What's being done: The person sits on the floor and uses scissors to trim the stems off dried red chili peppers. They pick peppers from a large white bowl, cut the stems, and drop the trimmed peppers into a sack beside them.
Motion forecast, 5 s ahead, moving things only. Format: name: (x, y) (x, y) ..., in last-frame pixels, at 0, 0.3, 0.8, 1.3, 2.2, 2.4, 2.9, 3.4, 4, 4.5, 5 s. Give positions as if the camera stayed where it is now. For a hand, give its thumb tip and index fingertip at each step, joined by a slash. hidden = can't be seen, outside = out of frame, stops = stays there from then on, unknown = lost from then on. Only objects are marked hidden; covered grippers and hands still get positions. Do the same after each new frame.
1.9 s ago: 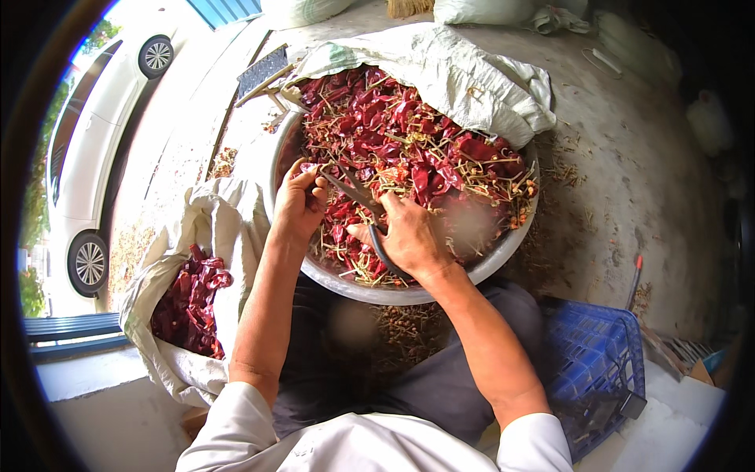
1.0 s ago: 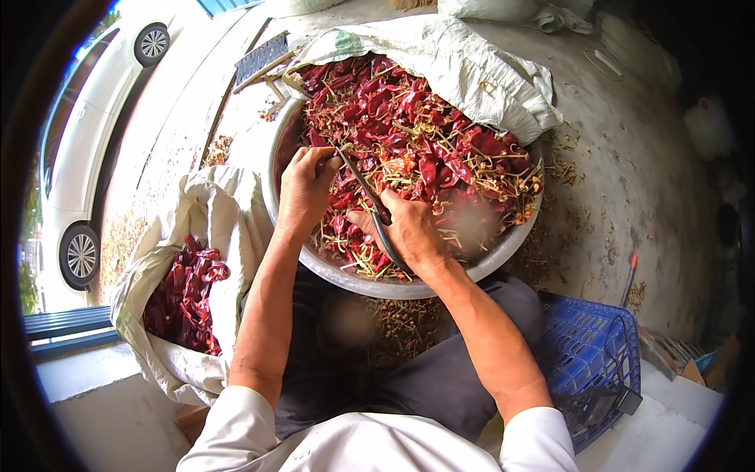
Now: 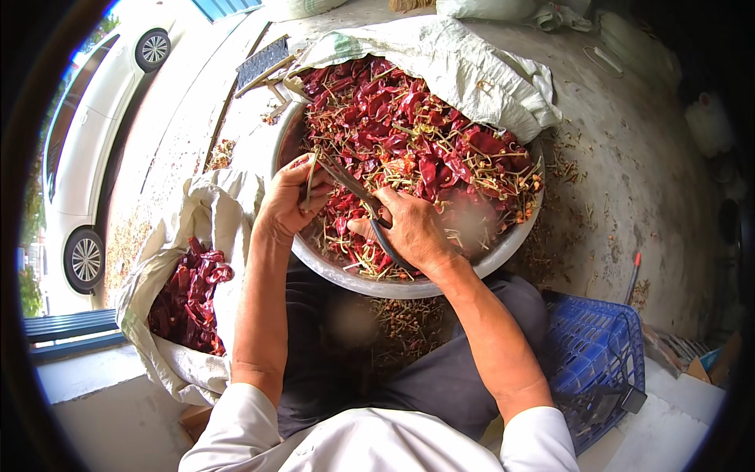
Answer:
black-handled scissors: (374, 205) (373, 206) (375, 206) (376, 206) (523, 163) (525, 162) (414, 188) (386, 200) (436, 171) (379, 203) (381, 207)
dried red chili pepper: (310, 181) (309, 181) (313, 182) (324, 170) hidden hidden hidden hidden hidden hidden hidden
dried red chili pepper: hidden hidden hidden hidden hidden (346, 176) (322, 171) (334, 171) (328, 159) (314, 164) (318, 165)
left hand: (315, 159)/(315, 163) (314, 160)/(315, 166) (318, 165)/(321, 164) (338, 163)/(338, 165) (348, 179)/(344, 174) (352, 189)/(351, 177) (340, 170)/(338, 168) (349, 175)/(344, 167) (343, 164)/(338, 152) (329, 165)/(328, 152) (330, 170)/(331, 154)
right hand: (353, 225)/(382, 210) (356, 226)/(384, 211) (358, 225)/(386, 210) (352, 211)/(377, 214) (552, 144)/(510, 149) (550, 140)/(504, 147) (390, 199)/(422, 198) (365, 216)/(396, 212) (425, 158)/(427, 177) (367, 223)/(397, 210) (376, 217)/(396, 208)

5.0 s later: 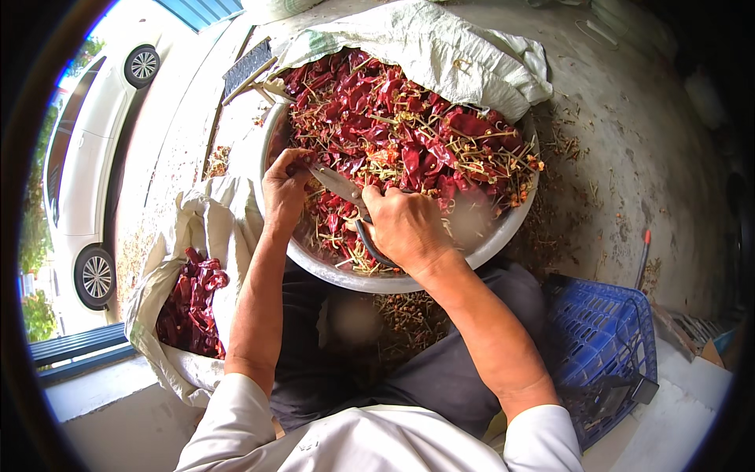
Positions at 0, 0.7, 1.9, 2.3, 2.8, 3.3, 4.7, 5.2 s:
black-handled scissors: (362, 203) (360, 202) (488, 121) (384, 153) (367, 184) (372, 190) (343, 202) (359, 179)
open white sack of chili peppers: (193, 293) (193, 293) (193, 293) (193, 293) (193, 293) (193, 293) (193, 293) (211, 309)
dried red chili pepper: (300, 165) (307, 167) (335, 168) (312, 156) (314, 172) (310, 177) (190, 287) hidden
left hand: (313, 169)/(312, 153) (315, 166)/(312, 157) (345, 183)/(343, 171) (325, 157)/(322, 148) (329, 169)/(330, 163) (324, 171)/(328, 170) (197, 290)/(185, 282) (196, 316)/(196, 314)
right hand: (358, 214)/(379, 202) (351, 216)/(376, 205) (464, 93)/(460, 112) (353, 183)/(395, 156) (348, 214)/(376, 170) (350, 218)/(381, 187) (338, 223)/(361, 205) (345, 204)/(371, 181)

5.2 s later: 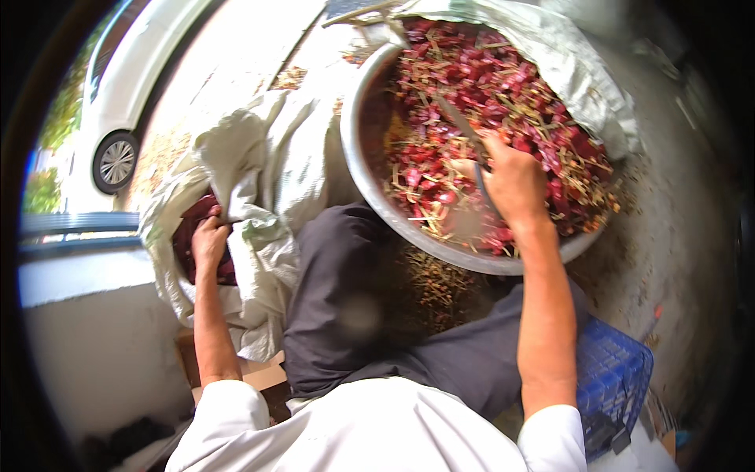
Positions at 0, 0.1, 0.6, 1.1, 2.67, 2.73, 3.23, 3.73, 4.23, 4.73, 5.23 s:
black-handled scissors: (479, 147) (487, 153) (494, 149) (530, 139) (578, 168) (597, 178) (620, 211) (512, 165) (523, 166) (554, 162) (537, 159)
open white sack of chili peppers: (242, 222) (239, 220) (238, 209) (235, 190) stops
dried red chili pepper: hidden hidden hidden hidden hidden hidden (451, 130) (464, 106) (474, 109) hidden hidden
dried red chili pepper: hidden hidden hidden hidden hidden hidden hidden hidden hidden (450, 147) (445, 104)
left hand: (223, 224)/(223, 222) (224, 218)/(223, 214) (218, 184)/(206, 182) (418, 152)/(419, 136) (470, 132)/(462, 119) (463, 141)/(454, 128) (444, 140)/(443, 131) (477, 118)/(467, 93) (481, 128)/(475, 91) (453, 155)/(444, 147) (453, 115)/(456, 107)
right hand: (457, 164)/(487, 154) (464, 165)/(495, 161) (474, 164)/(507, 160) (498, 138)/(526, 144) (552, 155)/(554, 149) (590, 169)/(582, 157) (634, 197)/(620, 184) (493, 179)/(516, 174) (504, 170)/(524, 174) (539, 149)/(539, 180) (510, 164)/(526, 166)

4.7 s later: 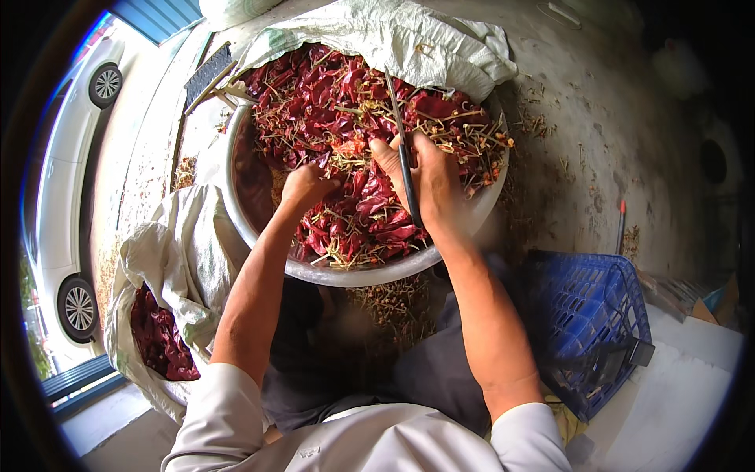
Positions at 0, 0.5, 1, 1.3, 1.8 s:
black-handled scissors: (402, 144) (390, 150) (391, 145) (402, 142) (417, 138)
dried red chili pepper: (329, 175) (293, 145) (295, 146) (298, 157) hidden
left hand: (334, 181)/(325, 178) (304, 151)/(303, 142) (306, 151)/(297, 146) (307, 161)/(298, 164) (309, 169)/(306, 163)
right hand: (375, 144)/(400, 169) (360, 172)/(385, 161) (361, 163)/(397, 156) (372, 151)/(404, 157) (381, 142)/(410, 154)

